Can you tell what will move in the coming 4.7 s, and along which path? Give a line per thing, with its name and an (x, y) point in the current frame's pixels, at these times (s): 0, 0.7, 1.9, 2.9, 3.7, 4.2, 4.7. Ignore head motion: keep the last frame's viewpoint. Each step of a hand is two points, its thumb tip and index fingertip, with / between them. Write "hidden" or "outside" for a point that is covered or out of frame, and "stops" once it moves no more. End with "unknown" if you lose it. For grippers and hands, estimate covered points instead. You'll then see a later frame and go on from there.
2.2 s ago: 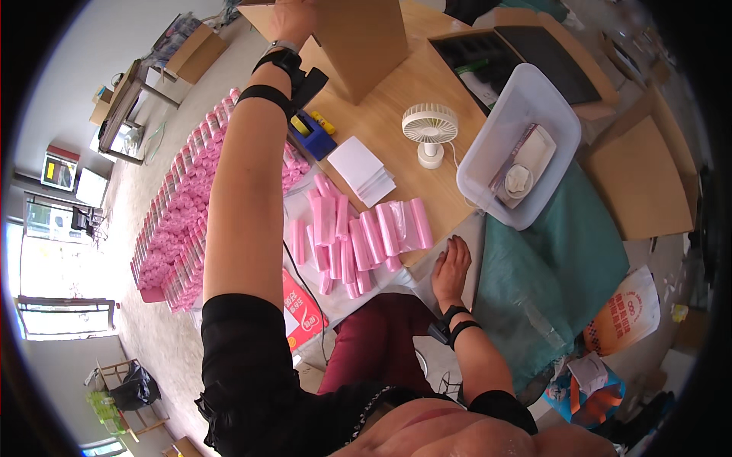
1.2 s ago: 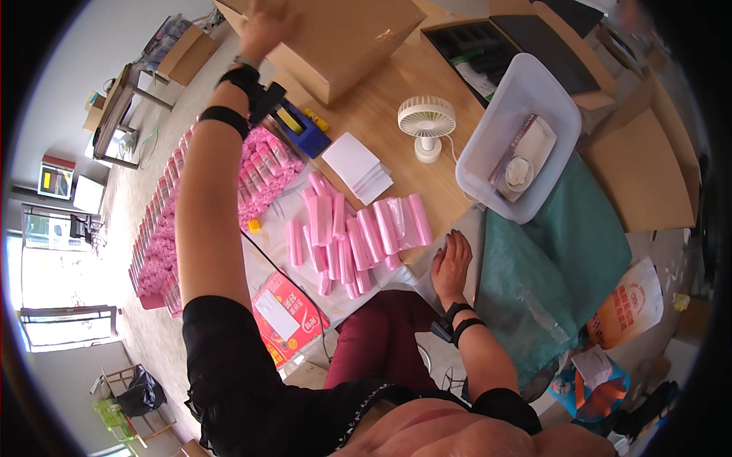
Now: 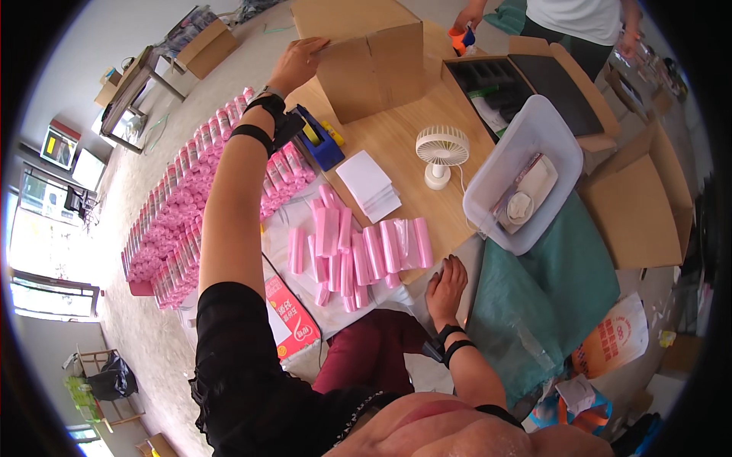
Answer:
closed brown cardboard box: (360, 55) (365, 62) (367, 65) (368, 84) stops
small white desk fan: (441, 153) (441, 153) (441, 153) (441, 153) (442, 150) (415, 76) (363, 19)
left hand: (313, 55)/(327, 36) (352, 33)/(357, 27) (350, 38)/(361, 35) (330, 92)/(332, 70) (442, 174)/(433, 168) (423, 112)/(408, 112) (363, 14)/(348, 9)

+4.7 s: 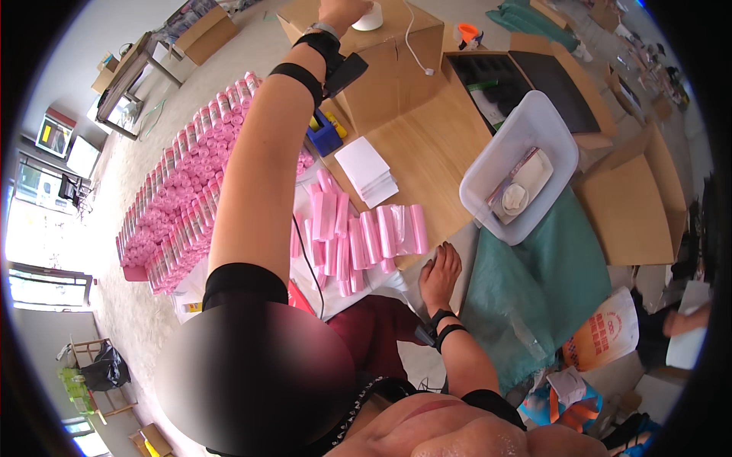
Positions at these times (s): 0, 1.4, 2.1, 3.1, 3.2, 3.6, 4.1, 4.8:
small white desk fan: (367, 9) outside hidden hidden hidden hidden hidden (184, 146)
pink plastic bag roll: (295, 235) (295, 235) (295, 235) (295, 235) (295, 235) (294, 222) (250, 296) (258, 341)
left hand: (367, 4)/outside (377, 3)/(360, 1) (251, 392)/(254, 370) (286, 273)/(278, 265) (296, 255)/(287, 246) (304, 235)/(291, 227) (256, 309)/(260, 302) (246, 343)/(235, 330)
right hand: (431, 263)/(441, 247) (433, 262)/(442, 246) (430, 251)/(442, 234) (309, 326)/(303, 318) (311, 326)/(305, 317) (313, 322)/(309, 314) (277, 338)/(266, 328) (282, 335)/(277, 321)

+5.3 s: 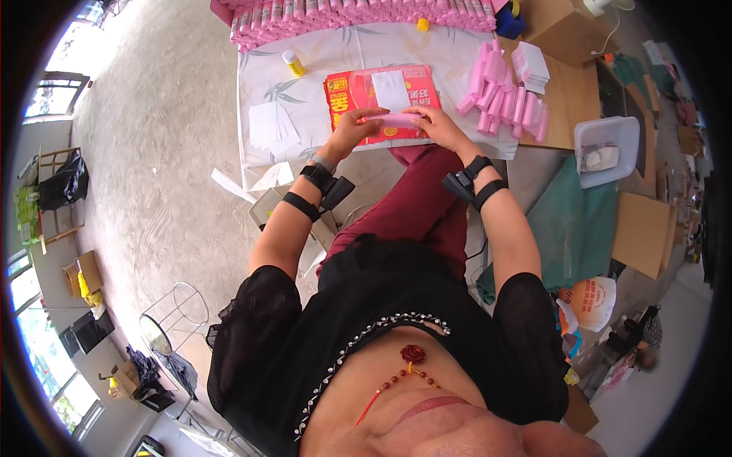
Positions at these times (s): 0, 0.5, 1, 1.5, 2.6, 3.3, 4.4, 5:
pink plastic bag roll: (393, 120) (396, 112) (396, 102) stops
left hand: (380, 122)/(387, 113) (380, 119)/(385, 107) (385, 120)/(387, 108) (393, 122)/(395, 114) (389, 102)/(384, 100) (388, 105)/(383, 100) (390, 106)/(384, 101) (388, 104)/(377, 102)
right hand: (412, 118)/(403, 113) (412, 113)/(403, 104) (411, 107)/(403, 98) stops

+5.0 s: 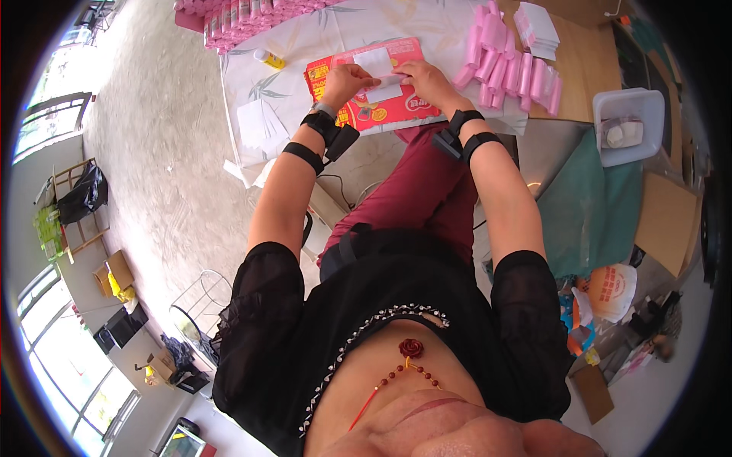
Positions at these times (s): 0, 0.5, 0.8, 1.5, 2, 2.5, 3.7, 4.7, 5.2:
pink plastic bag roll: (383, 81) (382, 80) (380, 80) (380, 80) (385, 72) (388, 73) (329, 60) (483, 112) (483, 100)
white paper label: (375, 67) (375, 67) (372, 66) (369, 65) (371, 61) (373, 64) (327, 57) (479, 98) (478, 84)
left hand: (378, 84)/(367, 82) (378, 83)/(367, 83) (376, 82)/(364, 82) (378, 96)/(381, 76) (380, 87)/(382, 77) (378, 82)/(383, 74) (332, 72)/(316, 52) (467, 135)/(504, 112) (469, 122)/(496, 96)
right hand: (404, 80)/(394, 70) (402, 81)/(393, 70) (388, 73)/(394, 69) (395, 84)/(392, 71) (395, 81)/(390, 71) (401, 75)/(396, 63) (350, 84)/(351, 64) (482, 122)/(485, 101) (484, 110)/(487, 93)

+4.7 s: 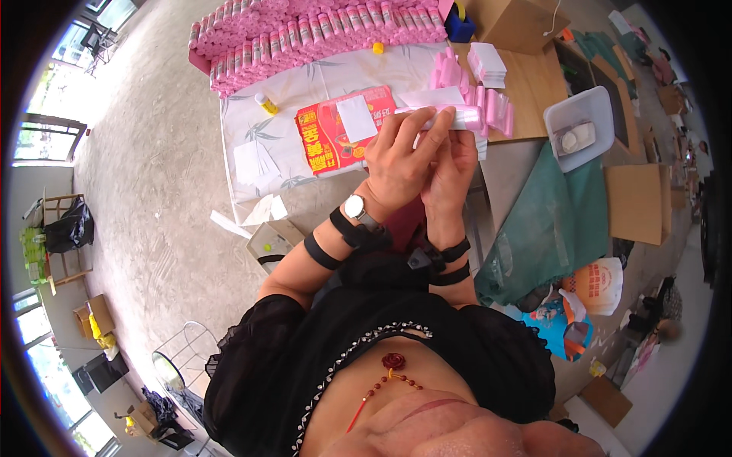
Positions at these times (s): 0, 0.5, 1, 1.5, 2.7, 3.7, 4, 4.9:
pink plastic bag roll: (440, 118) (440, 112) (442, 115) (443, 112) (451, 119) (456, 114) (455, 114) (450, 116)
white paper label: (435, 104) (435, 98) (438, 99) (438, 100) (455, 112) (462, 108) (457, 107) (457, 111)
left hand: (431, 138)/(453, 109) (432, 131)/(448, 104) (438, 135)/(455, 106) (435, 131)/(456, 104) (435, 128)/(459, 109) (446, 127)/(466, 109) stops
right hand: (441, 127)/(441, 113) (442, 121)/(444, 109) (448, 121)/(447, 109) (449, 121)/(449, 112) (454, 127)/(457, 112) (458, 119)/(461, 106) (457, 118)/(459, 106) (449, 118)/(448, 107)

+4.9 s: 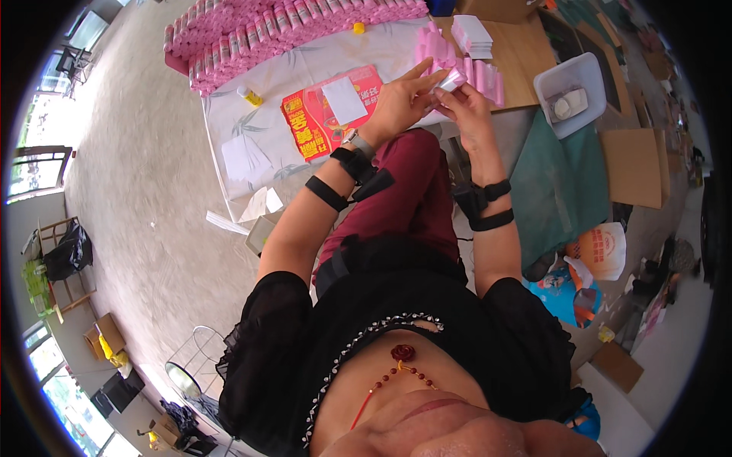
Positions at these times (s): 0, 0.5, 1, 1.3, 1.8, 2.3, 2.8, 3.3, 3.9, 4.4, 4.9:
pink plastic bag roll: (440, 89) (424, 94) (416, 96) (402, 95) (397, 107) (390, 112) (383, 114) (382, 116) (380, 112) (381, 118) (384, 118)
white paper label: (447, 83) (427, 87) (417, 90) (403, 94) (402, 106) (397, 111) (389, 114) (388, 116) (387, 112) (388, 117) (388, 118)
left hand: (432, 100)/(445, 73) (423, 101)/(424, 75) (407, 103)/(379, 77) (399, 105)/(387, 94) (385, 112)/(381, 96) (379, 116)/(377, 106) (370, 117)/(371, 108) (371, 120)/(373, 109) (371, 116)/(375, 102) (371, 120)/(375, 108) (375, 119)/(381, 108)
right hand: (439, 91)/(437, 80) (423, 93)/(420, 88) (411, 90)/(407, 88) (407, 93)/(400, 81) (406, 113)/(401, 94) (405, 112)/(400, 97) (399, 109)/(397, 101) (399, 111)/(400, 104) (398, 113)/(391, 94) (393, 120)/(391, 105) (397, 118)/(395, 106)

